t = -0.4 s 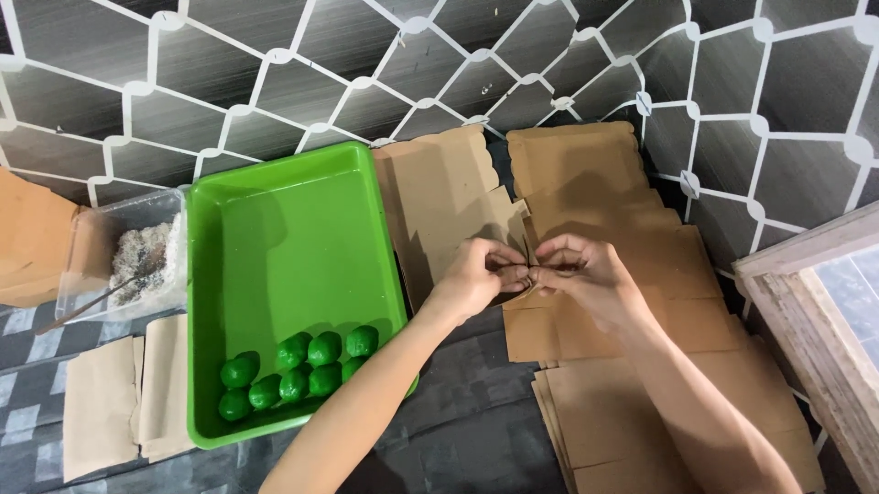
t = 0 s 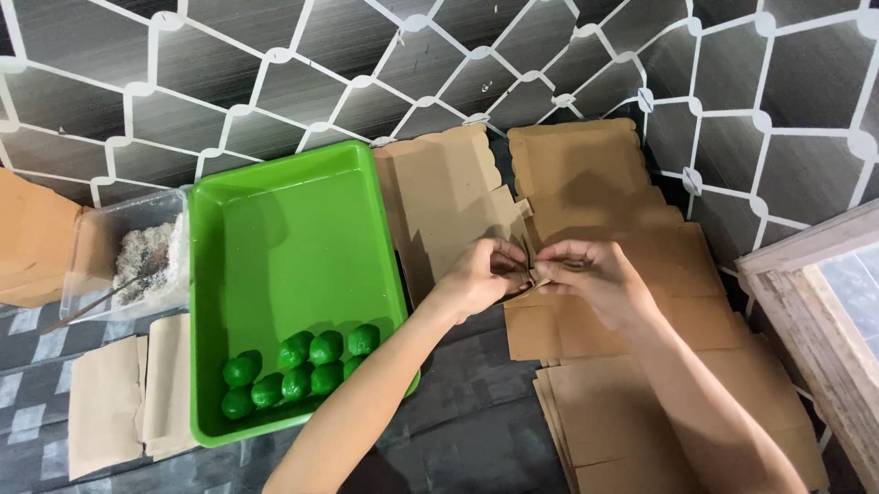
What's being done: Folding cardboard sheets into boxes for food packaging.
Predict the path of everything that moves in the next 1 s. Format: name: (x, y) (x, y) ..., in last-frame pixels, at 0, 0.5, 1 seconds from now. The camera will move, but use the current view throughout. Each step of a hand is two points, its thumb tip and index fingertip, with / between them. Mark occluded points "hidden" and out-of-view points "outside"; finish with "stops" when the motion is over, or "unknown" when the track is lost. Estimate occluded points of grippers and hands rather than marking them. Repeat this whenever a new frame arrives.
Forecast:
left hand: (526, 278)/(521, 259) (521, 281)/(526, 266) (546, 270)/(530, 256)

